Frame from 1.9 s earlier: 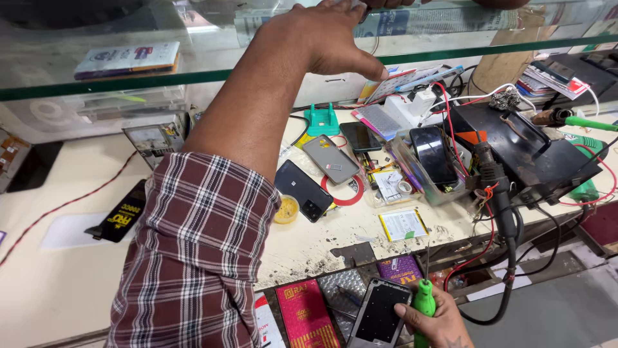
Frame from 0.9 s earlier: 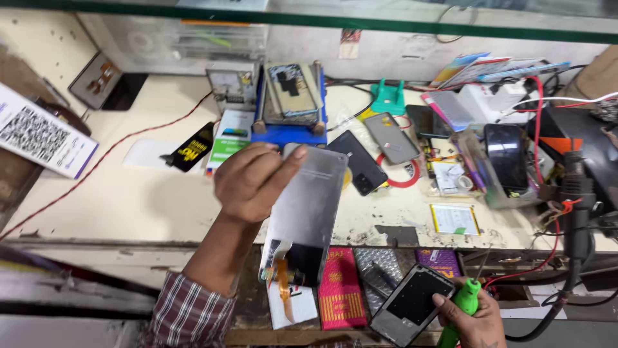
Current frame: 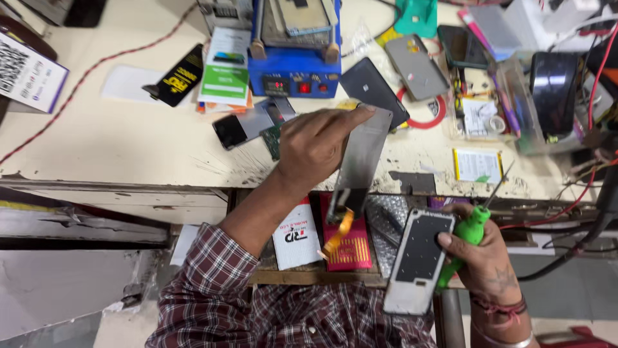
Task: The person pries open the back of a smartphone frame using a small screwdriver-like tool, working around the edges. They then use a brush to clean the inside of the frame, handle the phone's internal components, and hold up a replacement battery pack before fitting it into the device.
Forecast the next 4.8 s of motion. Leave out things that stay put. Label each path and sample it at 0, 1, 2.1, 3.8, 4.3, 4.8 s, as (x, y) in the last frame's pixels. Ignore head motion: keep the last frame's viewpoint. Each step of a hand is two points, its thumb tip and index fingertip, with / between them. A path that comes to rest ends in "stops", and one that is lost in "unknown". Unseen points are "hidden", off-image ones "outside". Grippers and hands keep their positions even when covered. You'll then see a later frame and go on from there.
smartphone frame with black and silver inside: (419, 262) (437, 280) (446, 272) (424, 252) (406, 253) (383, 180)
green screwdriver-like tool: (466, 237) (482, 261) (494, 259) (467, 246) (457, 239) (451, 246)
phone display panel with orange flex cable: (361, 162) (369, 301) (363, 222) outside hidden hidden
left hand: (352, 117)/(368, 106) (338, 336)/(351, 250) (353, 209)/(361, 207) outside (420, 235)/(431, 231) (367, 155)/(404, 129)
right hand: (443, 239)/(447, 212) (462, 258)/(465, 234) (474, 254)/(481, 231) (449, 239)/(456, 217) (431, 232)/(437, 205) (441, 241)/(440, 224)

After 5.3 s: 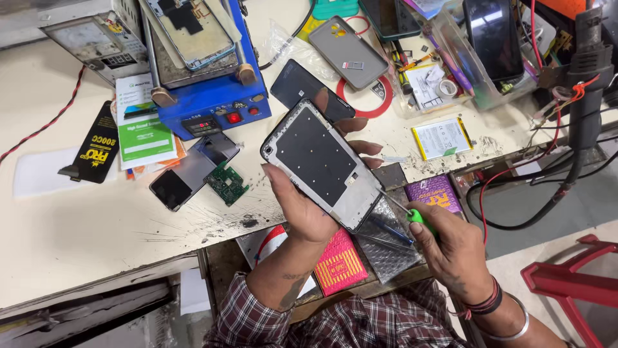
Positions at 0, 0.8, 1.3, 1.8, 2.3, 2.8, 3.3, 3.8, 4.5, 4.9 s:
smartphone frame with black and silver inside: (323, 165) (331, 168) (337, 182) (344, 199) (351, 213) (357, 218) (354, 226) (343, 233) (351, 259) (373, 188)
green screwdriver-like tool: (427, 226) (424, 217) (429, 213) (418, 225) (419, 220) (421, 212) (431, 208) (444, 202) (420, 232) (438, 227)
left hand: (259, 167)/(322, 103) (273, 161)/(340, 101) (282, 164)/(345, 119) (300, 180)/(355, 145) (310, 192)/(364, 166) (319, 192)/(371, 172) (323, 189)/(382, 187) (323, 190)/(374, 202) (352, 220)/(387, 220) (335, 238)/(360, 201)
right hand: (413, 221)/(413, 205) (410, 212)/(408, 196) (417, 210)/(416, 193) (402, 225)/(402, 206) (401, 217)/(402, 199) (401, 208)/(405, 191) (415, 206)/(416, 187) (434, 197)/(435, 180) (392, 243)/(397, 236) (412, 223)/(415, 216)

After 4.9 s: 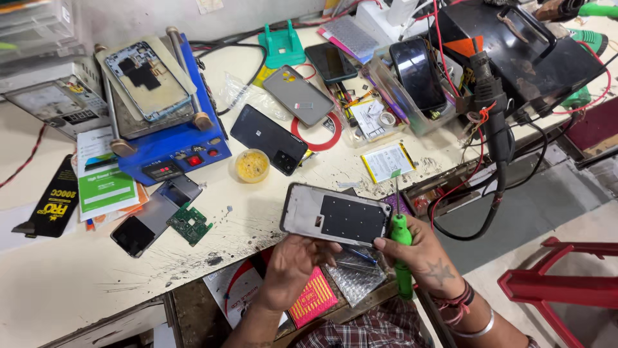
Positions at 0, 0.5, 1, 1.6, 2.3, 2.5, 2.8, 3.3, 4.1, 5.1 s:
smartphone frame with black and silver inside: (336, 216) (300, 234) (287, 226) (288, 224) (291, 227) (293, 229) (296, 232) (307, 234) (324, 237) (350, 260)
green screwdriver-like tool: (402, 246) (372, 255) (388, 248) (393, 244) (394, 240) (397, 238) (389, 242) (385, 237) (381, 225) (386, 218)
left hand: (302, 268)/(324, 229) (329, 250)/(333, 240) (314, 244)/(321, 233) (314, 244)/(319, 233) (318, 248)/(322, 242) (318, 250)/(322, 244) (323, 251)/(326, 246) (330, 256)/(335, 250) (343, 261)/(344, 258) (347, 288)/(349, 277)
right hand: (378, 245)/(380, 238) (346, 267)/(355, 253) (370, 248)/(367, 233) (372, 247)/(376, 232) (375, 243)/(378, 226) (379, 240)/(380, 220) (369, 246)/(372, 231) (363, 241)/(367, 225) (362, 227)/(366, 210) (361, 229)/(363, 212)

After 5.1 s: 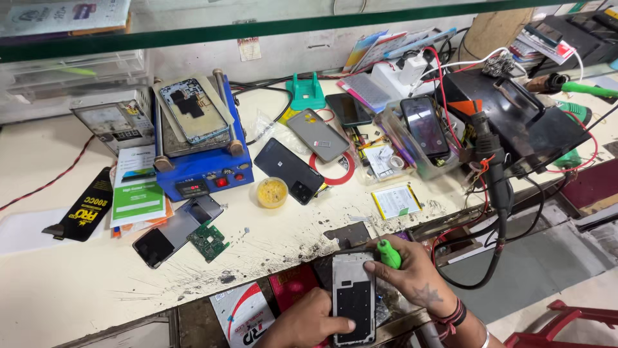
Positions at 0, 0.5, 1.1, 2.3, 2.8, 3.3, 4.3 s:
smartphone frame with black and silver inside: (353, 299) (344, 298) (333, 303) (335, 312) stops
green screwdriver-like tool: (391, 258) (390, 264) (406, 273) (408, 276) (400, 275) (398, 279) (391, 277)
left hand: (349, 328)/(350, 317) (331, 286)/(353, 270) (316, 276)/(354, 275) (323, 286)/(348, 261) (324, 288)/(345, 262) (323, 289)/(343, 259) (322, 292)/(344, 268)
right hand: (366, 267)/(368, 250) (364, 265)/(365, 252) (390, 279)/(385, 257) (393, 283)/(389, 260) (386, 280)/(381, 258) (383, 283)/(381, 263) (376, 283)/(373, 262)

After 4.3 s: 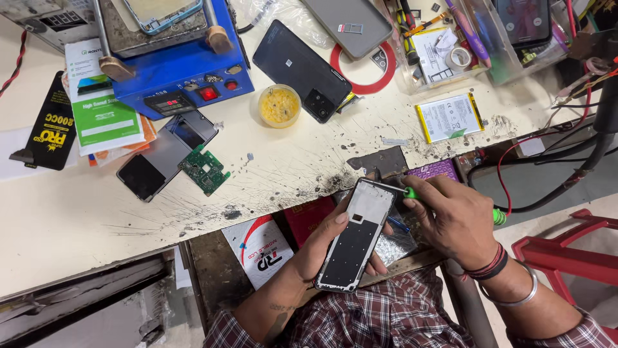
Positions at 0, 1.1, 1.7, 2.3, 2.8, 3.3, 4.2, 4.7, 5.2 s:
smartphone frame with black and silver inside: (354, 235) (360, 224) (366, 223) (371, 226) (384, 226) (382, 224) (363, 203) (361, 198) (355, 213)
green screwdriver-like tool: (426, 197) (502, 132) (457, 16) stops
left hand: (343, 212)/(369, 184) (346, 200)/(384, 191) (356, 199)/(387, 182) (360, 200)/(392, 189) (368, 211)/(403, 203) (368, 208)/(402, 195) (355, 178)/(398, 200) (343, 182)/(376, 167) (341, 188)/(379, 183)
right hand: (406, 202)/(405, 179) (500, 99)/(484, 77) outside outside outside outside (479, 136)/(484, 29) (389, 170)/(382, 160) (425, 154)/(416, 137)

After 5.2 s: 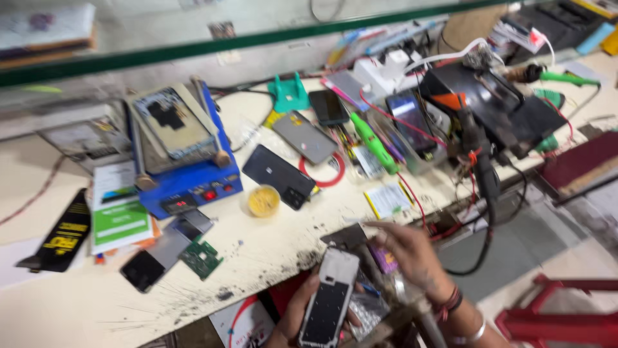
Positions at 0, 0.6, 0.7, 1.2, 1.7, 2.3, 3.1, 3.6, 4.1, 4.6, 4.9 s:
smartphone frame with black and silver inside: (329, 298) (335, 297) (336, 296) (338, 292) (341, 282) (342, 284) (339, 286) (341, 291) (327, 278) (320, 271) (307, 268)
purple and pink toothbrush: (391, 143) (399, 134) (400, 133) (406, 126) (351, 318) (366, 257) (384, 247) (371, 252) (375, 251) (370, 286) (365, 293)
left hand: (314, 274)/(347, 266) (320, 272)/(353, 262) (320, 272)/(353, 262) (320, 271)/(353, 260) (299, 266)/(352, 252) (298, 270)/(348, 249) (311, 273)/(354, 254) (316, 277)/(352, 251) (295, 269)/(340, 246) (289, 268)/(329, 241) (278, 269)/(313, 237)
right hand: (377, 236)/(368, 223) (401, 153)/(408, 151) (406, 144)/(409, 149) (439, 142)/(440, 140) (400, 306)/(387, 299) (406, 257)/(405, 260) (419, 246)/(410, 239) (406, 252)/(400, 246) (415, 255)/(406, 247) (405, 276)/(398, 269) (398, 282)/(389, 279)

